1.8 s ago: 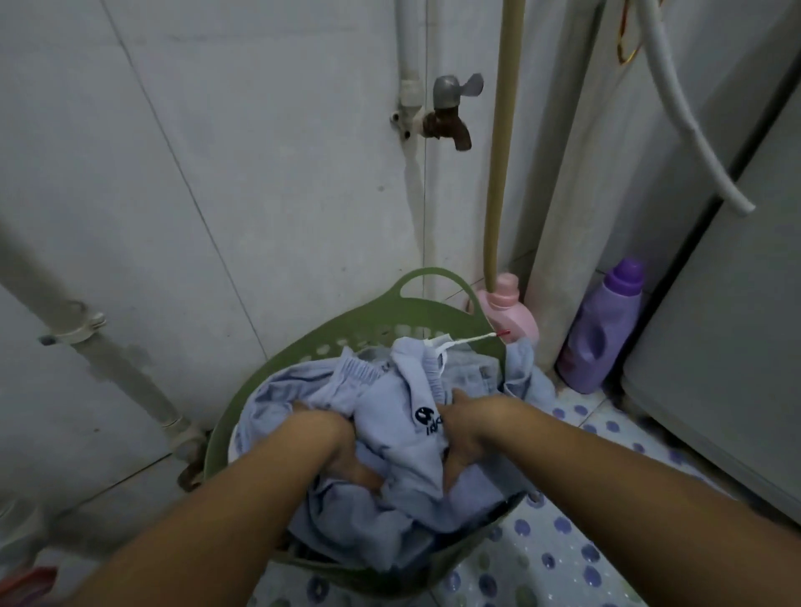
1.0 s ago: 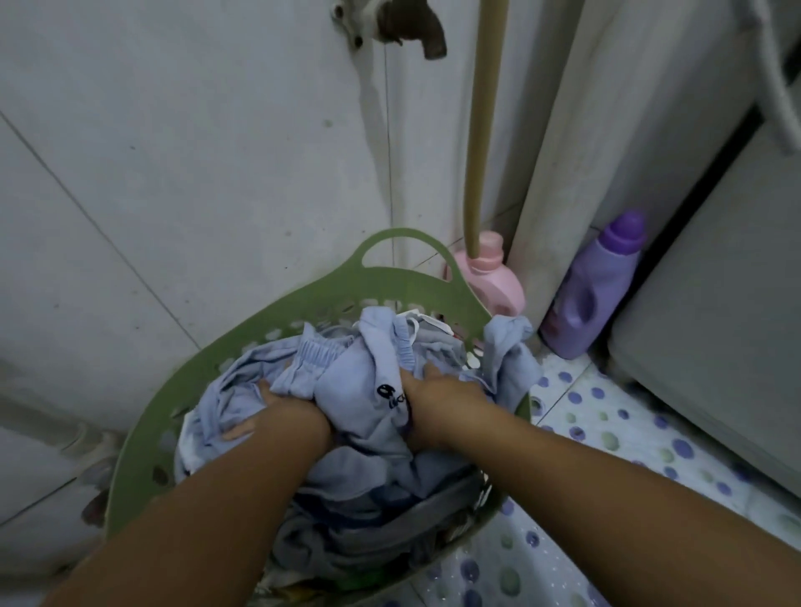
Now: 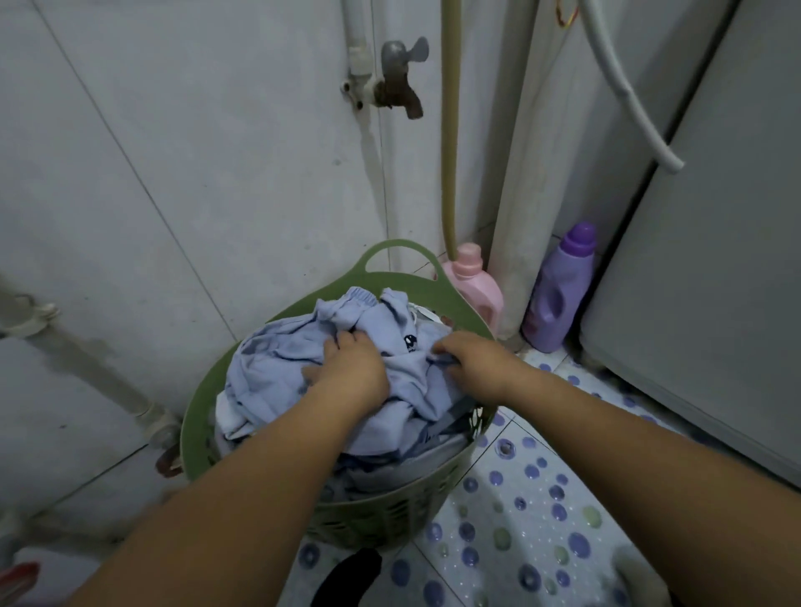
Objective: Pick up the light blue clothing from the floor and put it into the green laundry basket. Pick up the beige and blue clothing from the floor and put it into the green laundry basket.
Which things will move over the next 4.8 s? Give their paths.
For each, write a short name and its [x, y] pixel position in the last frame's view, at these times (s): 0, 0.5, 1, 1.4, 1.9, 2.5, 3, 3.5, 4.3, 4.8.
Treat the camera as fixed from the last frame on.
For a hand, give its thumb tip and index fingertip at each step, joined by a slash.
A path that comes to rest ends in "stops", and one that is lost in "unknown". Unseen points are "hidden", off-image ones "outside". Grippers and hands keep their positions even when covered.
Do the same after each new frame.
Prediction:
light blue garment with logo: [357, 363] [383, 321] stops
beige garment: [641, 578] [641, 578] [641, 578] outside outside outside [773, 555] [782, 560] [745, 484] [540, 370]
blue garment with white stripes: hidden hidden outside outside outside outside outside outside [800, 510] [550, 266]
left hand: [381, 374]/[356, 327] [656, 430]/[655, 367] outside/[759, 545] outside/[776, 580] outside outside/[779, 528] [759, 551]/[722, 501] [773, 559]/[733, 510] outside/[695, 374] [563, 283]/[519, 276]
right hand: [451, 365]/[434, 353] [706, 451]/[686, 436] outside outside outside outside outside outside outside [547, 479]/[610, 393]

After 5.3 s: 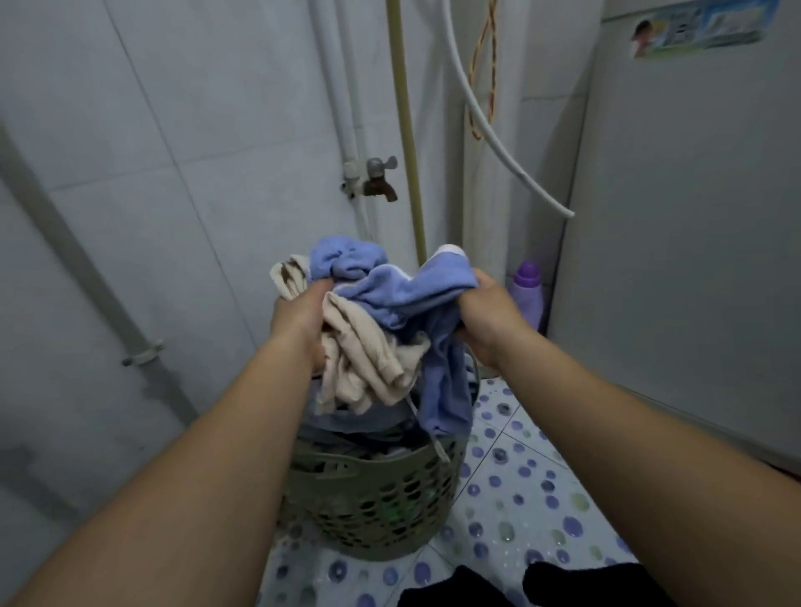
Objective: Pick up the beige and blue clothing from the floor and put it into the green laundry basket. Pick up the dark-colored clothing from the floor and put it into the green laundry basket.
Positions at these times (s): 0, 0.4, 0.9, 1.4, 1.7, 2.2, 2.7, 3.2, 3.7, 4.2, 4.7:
beige garment: [357, 350] [297, 444] [269, 404] stops
blue garment with white stripes: [413, 300] [365, 395] [366, 421] [373, 429] [378, 414] [341, 393] stops
pale pink pants: [788, 518] [788, 518] [788, 518] [788, 518] [788, 518] [788, 518] [788, 518] [788, 518] outside outside outside
left hand: [350, 277]/[344, 287] [325, 376]/[322, 326] [339, 453]/[348, 418] [351, 453]/[358, 412] [351, 455]/[354, 424] [498, 376]/[486, 365] [753, 451]/[741, 410] outside outside outside [778, 489]/[754, 481]
right hand: [443, 293]/[436, 282] [410, 434]/[394, 375] [393, 433]/[375, 401] [373, 417]/[366, 390] [397, 431]/[392, 422] [553, 413]/[543, 398] outside outside outside outside [771, 590]/outside

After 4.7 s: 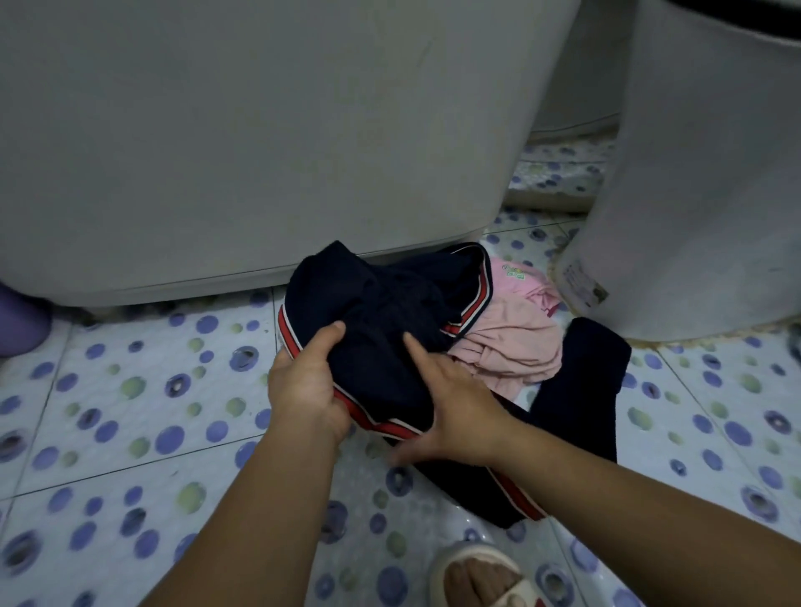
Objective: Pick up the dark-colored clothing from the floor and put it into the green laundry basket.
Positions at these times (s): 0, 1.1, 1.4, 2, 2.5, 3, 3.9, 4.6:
navy garment with red stripe: [394, 338] [305, 365] [273, 376] hidden hidden hidden hidden hidden
left hand: [348, 323]/[334, 322] [202, 375]/[193, 383] [229, 377]/[212, 370] unknown
right hand: [387, 455]/[405, 332] [403, 333]/[397, 321] [373, 313]/[351, 293] unknown

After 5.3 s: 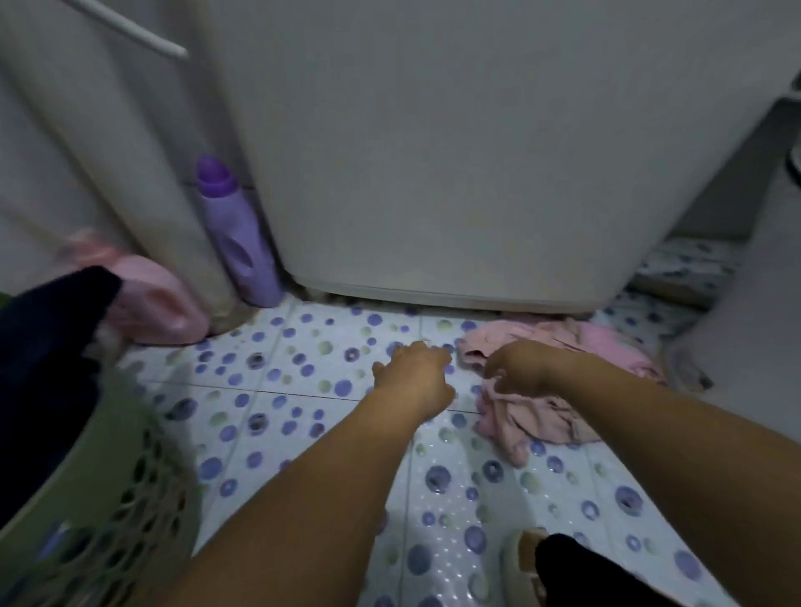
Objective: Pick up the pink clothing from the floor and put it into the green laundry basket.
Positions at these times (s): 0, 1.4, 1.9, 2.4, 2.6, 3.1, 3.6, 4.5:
pale pink pants: [532, 394] [504, 355] [461, 335] [456, 340] [457, 341] [462, 365] [476, 383] [55, 181]
bright pink shirt: [613, 348] [613, 348] [613, 348] [580, 366] [573, 372] [570, 383] [540, 435] [256, 278]
left hand: [448, 383]/[448, 352] [501, 335]/[450, 351] [465, 334]/[448, 339] [448, 344]/[406, 334] [446, 345]/[405, 333] [458, 367]/[418, 348] [468, 394]/[426, 366] [186, 221]/[135, 119]
right hand: [493, 385]/[481, 371] [552, 373]/[539, 365] [514, 373]/[506, 352] [533, 406]/[534, 398] [522, 401]/[521, 396] [522, 418]/[530, 423] [540, 421]/[580, 401] [251, 171]/[217, 106]

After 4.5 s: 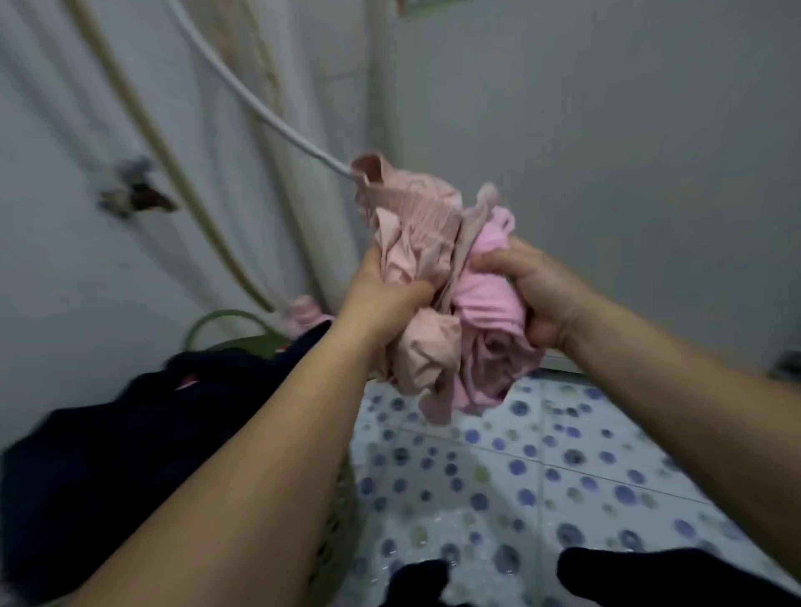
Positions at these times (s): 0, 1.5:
pale pink pants: [413, 275] [119, 432]
bright pink shirt: [488, 319] [214, 447]
left hand: [439, 292]/[407, 242] [235, 516]/[213, 437]
right hand: [471, 266]/[452, 234] [272, 466]/[269, 438]

